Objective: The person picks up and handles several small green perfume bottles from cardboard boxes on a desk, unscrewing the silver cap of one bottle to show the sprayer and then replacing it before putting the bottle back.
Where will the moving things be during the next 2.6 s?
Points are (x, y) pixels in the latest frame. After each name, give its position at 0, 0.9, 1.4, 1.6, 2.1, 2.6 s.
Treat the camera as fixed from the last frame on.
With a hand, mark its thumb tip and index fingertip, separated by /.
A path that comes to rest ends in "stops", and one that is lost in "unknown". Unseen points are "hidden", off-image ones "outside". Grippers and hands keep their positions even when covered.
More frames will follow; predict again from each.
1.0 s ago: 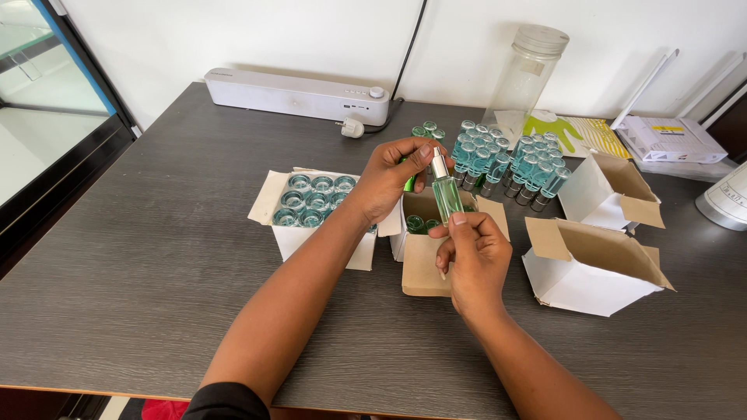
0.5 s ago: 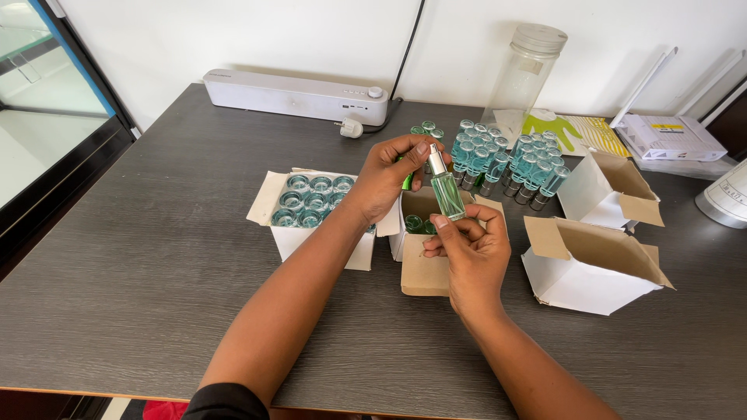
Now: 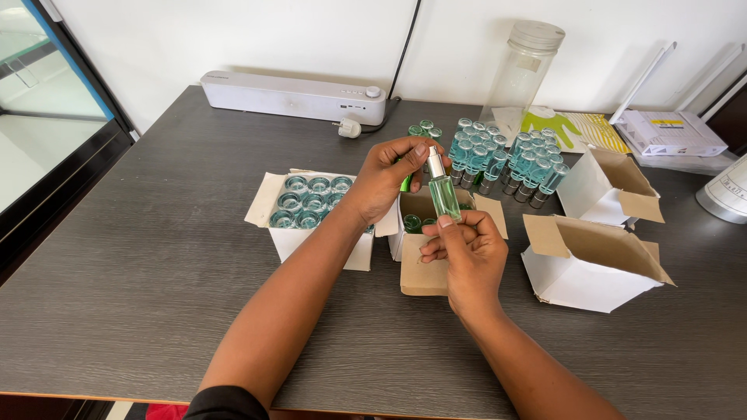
right hand: (443, 218)/(448, 219) (441, 218)/(460, 209) (444, 218)/(452, 216) (448, 218)/(447, 220) (442, 219)/(441, 204) (434, 221)/(453, 214)

